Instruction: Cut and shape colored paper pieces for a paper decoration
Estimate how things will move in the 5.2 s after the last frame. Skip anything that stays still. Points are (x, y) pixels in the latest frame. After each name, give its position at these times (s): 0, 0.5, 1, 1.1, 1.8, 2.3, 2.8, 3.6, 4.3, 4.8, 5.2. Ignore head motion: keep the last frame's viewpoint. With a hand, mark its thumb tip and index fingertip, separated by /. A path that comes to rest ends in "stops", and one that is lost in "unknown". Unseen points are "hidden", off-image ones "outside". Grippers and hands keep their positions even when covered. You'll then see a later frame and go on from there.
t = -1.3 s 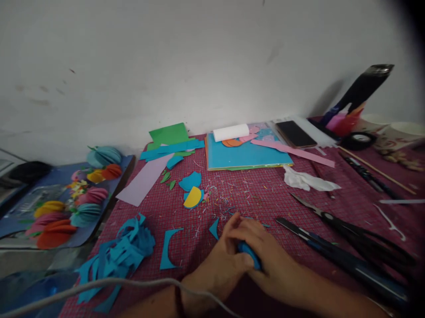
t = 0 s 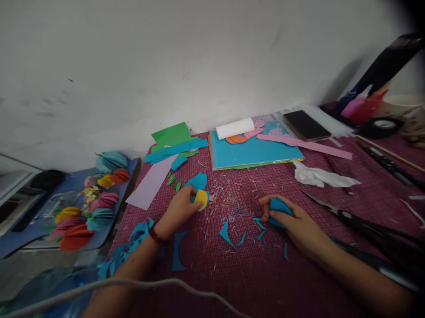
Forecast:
yellow paper semicircle: (201, 200) (203, 202) (210, 213) (212, 218) (212, 218) (212, 218) (212, 218) (212, 218) (213, 216) (215, 219) (199, 185)
blue paper semicircle: (206, 196) (205, 197) (204, 198) (203, 200) (199, 191) (200, 190) (198, 184) (204, 169) (206, 208) (216, 213) (205, 183)
left hand: (200, 202)/(197, 197) (205, 209)/(199, 205) (207, 206)/(203, 214) (205, 210)/(202, 209) (195, 196)/(193, 204) (195, 194)/(196, 197) (198, 184)/(196, 175) (203, 174)/(203, 167) (215, 222)/(208, 211) (215, 223)/(213, 223) (208, 193)/(201, 191)
right hand: (268, 209)/(261, 203) (269, 208)/(262, 205) (270, 213)/(261, 207) (270, 213)/(261, 207) (269, 215)/(260, 210) (267, 216)/(259, 211) (266, 216)/(258, 214) (266, 217)/(258, 214) (266, 219)/(257, 215) stops

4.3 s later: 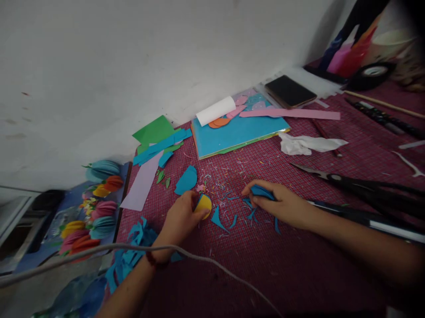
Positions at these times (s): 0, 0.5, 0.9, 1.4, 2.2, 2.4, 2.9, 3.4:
stack of blue paper cutouts: (262, 193) (261, 195) (261, 194) (261, 195) (264, 189) (276, 194) (257, 218) (219, 227)
yellow paper semicircle: (205, 206) (206, 209) (185, 178) (185, 174) (214, 145) stops
blue paper semicircle: (198, 200) (208, 202) (190, 175) (184, 186) stops
left hand: (207, 211)/(199, 202) (206, 212)/(204, 213) (192, 185)/(186, 184) (177, 171)/(179, 173) (217, 157)/(212, 147) (249, 201)/(248, 192) (250, 226)/(245, 233) (210, 225)/(210, 210)
right hand: (252, 200)/(243, 197) (254, 202)/(243, 199) (254, 201)/(243, 199) (253, 201)/(243, 200) (252, 201)/(245, 192) (264, 195)/(253, 195) (250, 232)/(232, 214) (225, 212)/(220, 216)

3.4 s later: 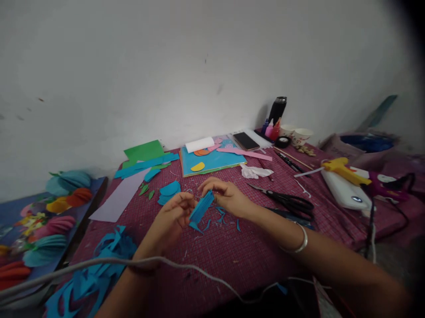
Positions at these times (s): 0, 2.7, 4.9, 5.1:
stack of blue paper cutouts: (202, 208) (195, 230) (191, 236) (193, 234)
left hand: (195, 209)/(195, 200) (186, 204)/(195, 209) unknown
right hand: (207, 195)/(203, 199) (185, 249)/(192, 230) (187, 244)/(190, 236) (184, 254)/(193, 233)

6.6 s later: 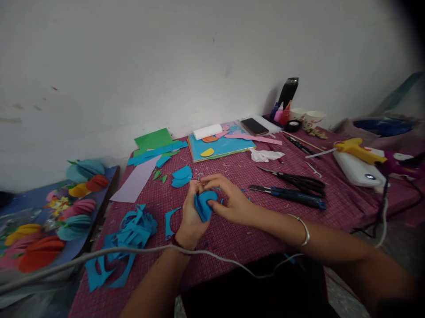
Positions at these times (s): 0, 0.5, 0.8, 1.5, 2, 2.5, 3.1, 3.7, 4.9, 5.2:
right hand: (211, 203)/(205, 196) (204, 219)/(209, 207) (210, 208)/(207, 203) (206, 215)/(209, 208) (211, 204)/(207, 204) (206, 213)/(210, 207) (209, 206)/(213, 208) (211, 206)/(209, 205) (212, 208)/(213, 207) (212, 199)/(215, 205)

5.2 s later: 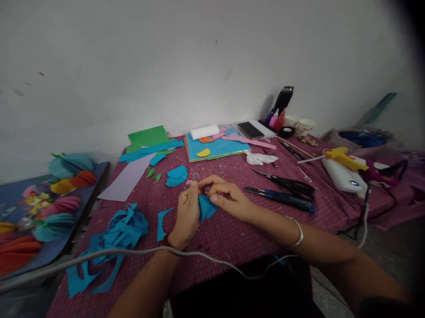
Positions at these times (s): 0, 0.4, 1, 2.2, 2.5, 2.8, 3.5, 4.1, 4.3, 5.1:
stack of blue paper cutouts: (207, 207) (206, 207) (209, 209) (208, 209) (209, 207) (209, 209) (206, 208) (205, 205) (211, 205) (217, 184)
left hand: (195, 182)/(201, 199) (195, 181)/(201, 198) (199, 181)/(209, 189) (198, 179)/(209, 189) (198, 179)/(207, 187) (198, 181)/(209, 190) (194, 180)/(201, 193) (193, 181)/(200, 191) (204, 185)/(208, 194) (216, 190)/(213, 167)
right hand: (211, 200)/(212, 206) (208, 199)/(212, 204) (209, 202)/(212, 203) (209, 204)/(211, 202) (211, 198)/(207, 197) (210, 200)/(211, 203) (210, 197)/(212, 201) (210, 200)/(208, 195) (209, 196)/(210, 192) (219, 179)/(218, 176)

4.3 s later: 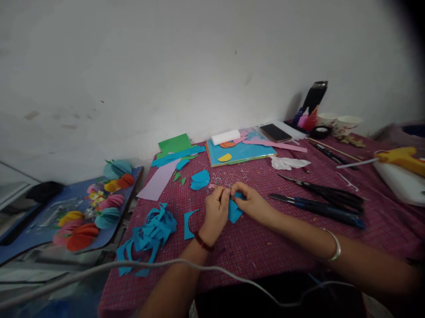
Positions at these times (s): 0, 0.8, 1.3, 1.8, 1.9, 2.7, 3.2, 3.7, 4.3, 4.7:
stack of blue paper cutouts: (234, 208) (240, 189) (250, 179) (241, 199) (243, 211) (250, 232) (234, 205) (236, 202) (222, 188) (221, 197)
left hand: (227, 188)/(231, 198) (239, 194)/(236, 172) (233, 190)/(229, 178) (240, 204)/(228, 210) (242, 217)/(232, 227) (245, 240)/(243, 238) (233, 211)/(238, 210) (245, 210)/(241, 203) (217, 190)/(216, 191) (218, 195)/(215, 201)
right hand: (233, 200)/(233, 196) (242, 183)/(241, 181) (255, 173)/(252, 166) (247, 198)/(245, 198) (251, 209)/(247, 211) (257, 236)/(242, 229) (249, 201)/(238, 195) (237, 205)/(232, 201) (226, 192)/(228, 196) (226, 202)/(227, 202)

